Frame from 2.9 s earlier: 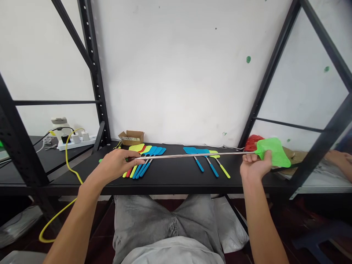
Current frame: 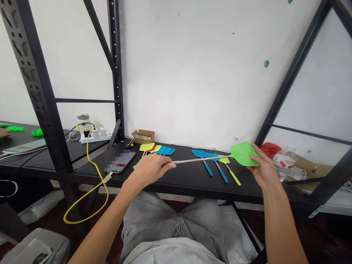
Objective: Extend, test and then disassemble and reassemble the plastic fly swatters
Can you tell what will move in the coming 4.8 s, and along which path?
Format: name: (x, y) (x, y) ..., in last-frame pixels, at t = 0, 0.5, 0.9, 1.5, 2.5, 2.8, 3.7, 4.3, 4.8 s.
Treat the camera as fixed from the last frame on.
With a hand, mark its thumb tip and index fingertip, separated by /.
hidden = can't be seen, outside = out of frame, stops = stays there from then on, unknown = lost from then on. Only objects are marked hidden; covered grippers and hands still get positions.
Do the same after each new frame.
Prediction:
green telescopic fly swatter: (199, 159) (197, 159) (194, 157) (197, 155) (197, 157) (193, 158) (178, 153) (187, 164) (181, 162)
left hand: (174, 164)/(171, 166) (177, 164)/(172, 166) (177, 162)/(171, 166) (169, 160)/(167, 160) (171, 161)/(165, 169) (178, 163)/(175, 170) (176, 163)/(177, 157) (191, 176)/(194, 175) (193, 183)/(193, 174)
right hand: (249, 155)/(252, 145) (235, 153)/(238, 141) (233, 154)/(237, 140) (236, 156)/(235, 152) (230, 156)/(230, 152) (217, 158)/(215, 154) (202, 164)/(202, 156) (186, 180)/(184, 165) (187, 178)/(184, 171)

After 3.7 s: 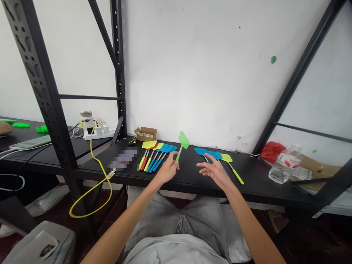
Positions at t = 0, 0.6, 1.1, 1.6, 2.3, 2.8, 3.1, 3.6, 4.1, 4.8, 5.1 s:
green telescopic fly swatter: (180, 150) (190, 162) (184, 160) (189, 160) (191, 157) (196, 158) stops
blue telescopic fly swatter: (162, 158) (162, 158) (162, 158) (162, 158) (162, 158) (162, 158) (162, 158) (164, 159) (179, 162) (192, 169) (194, 169)
left hand: (178, 161)/(179, 154) (194, 174)/(196, 172) (196, 181)/(196, 172) (197, 184)/(201, 173) (195, 186)/(197, 172) (195, 186)/(197, 177) (184, 176)/(183, 167) (168, 167)/(168, 160) (174, 169)/(179, 161) (195, 172)/(194, 173) (195, 171)/(193, 178)
right hand: (204, 162)/(204, 154) (189, 177)/(186, 163) (190, 176)/(187, 169) (191, 176)/(186, 172) (193, 173)/(188, 170) (199, 169)/(197, 170) (199, 168)/(197, 169) (198, 168)/(196, 171) (196, 169)/(194, 171) (198, 162)/(193, 165) (196, 164)/(193, 168)

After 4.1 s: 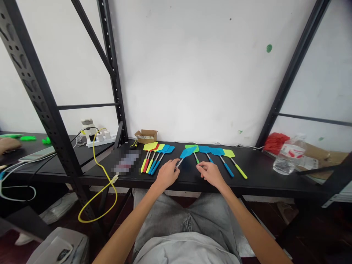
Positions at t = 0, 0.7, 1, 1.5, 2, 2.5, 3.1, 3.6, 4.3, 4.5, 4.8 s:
blue telescopic fly swatter: (180, 161) (193, 168) (194, 167) (195, 167) (198, 165) (202, 162) (202, 161) (204, 159) (207, 157) (210, 157) (215, 153)
left hand: (176, 169)/(180, 161) (195, 170)/(195, 172) (195, 169)/(194, 177) (196, 165)/(196, 177) (197, 169)/(193, 178) (196, 170)/(191, 178) (192, 170)/(189, 176) (195, 168)/(192, 179) (187, 168)/(182, 179) (189, 168)/(183, 179) (190, 168)/(184, 176)
right hand: (198, 167)/(196, 169) (198, 160)/(194, 163) (197, 162)/(194, 166) (199, 159)/(196, 163) (203, 157)/(200, 160) (213, 151)/(211, 154) (217, 150)/(211, 152) (205, 155)/(200, 161) (227, 145)/(223, 150) (230, 145)/(225, 150) (225, 146)/(217, 151)

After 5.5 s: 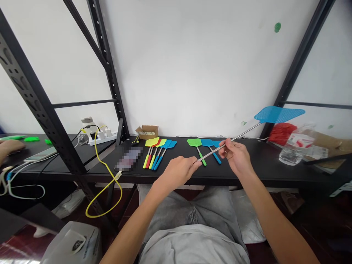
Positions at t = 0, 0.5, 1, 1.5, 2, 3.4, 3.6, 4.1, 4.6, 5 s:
blue telescopic fly swatter: (227, 143) (230, 145) (233, 143) (233, 142) (242, 140) (188, 140) (196, 139) (201, 143) (195, 142) (196, 143)
left hand: (200, 163)/(192, 171) (194, 163)/(187, 173) (188, 162)/(184, 168) (194, 163)/(188, 171) (183, 162)/(179, 170) (178, 150)/(180, 155) (161, 142)/(165, 154) (136, 137)/(138, 150) (107, 135)/(119, 148) (118, 139)/(119, 151)
right hand: (228, 139)/(221, 145) (244, 134)/(238, 140) (250, 133)/(239, 139) (228, 140)/(221, 146) (256, 131)/(247, 138) (251, 133)/(246, 135) (251, 133)/(246, 135) (288, 131)/(270, 130) (319, 139)/(313, 140) (315, 141)/(313, 145)

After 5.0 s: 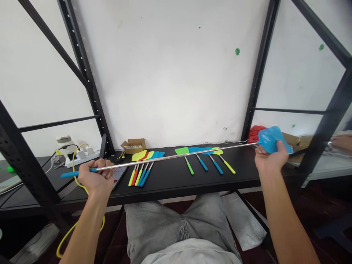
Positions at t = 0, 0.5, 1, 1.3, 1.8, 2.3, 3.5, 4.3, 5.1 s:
blue telescopic fly swatter: (179, 155) (178, 155) (179, 153) (183, 153) (191, 149) (191, 163) (183, 159) (184, 159) (179, 161)
left hand: (98, 160)/(98, 173) (94, 159)/(91, 172) (120, 156)/(120, 170) (136, 155)/(135, 170) (131, 152)/(127, 168) (118, 153)/(114, 170) (109, 153)/(105, 170) (111, 154)/(107, 170) (129, 156)/(123, 170)

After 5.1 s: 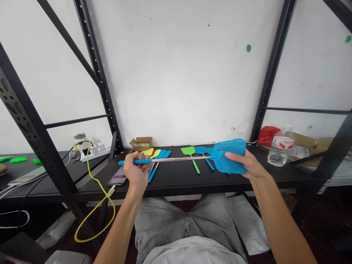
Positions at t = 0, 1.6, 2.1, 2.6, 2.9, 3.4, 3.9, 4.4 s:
blue telescopic fly swatter: (186, 158) (198, 164) (196, 164) (197, 166) (199, 161) (203, 168) (198, 167) (177, 161)
left hand: (139, 152)/(133, 166) (146, 149)/(147, 165) (145, 150)/(145, 165) (151, 152)/(148, 167) (158, 169)/(160, 167) (176, 170)/(179, 181) (182, 177)/(184, 171) (181, 169)/(181, 165)
right hand: (227, 154)/(221, 148) (236, 155)/(230, 150) (232, 155)/(228, 149) (233, 157)/(227, 153) (237, 154)/(230, 148) (228, 162)/(225, 160) (218, 151)/(217, 147) (215, 151)/(214, 146)

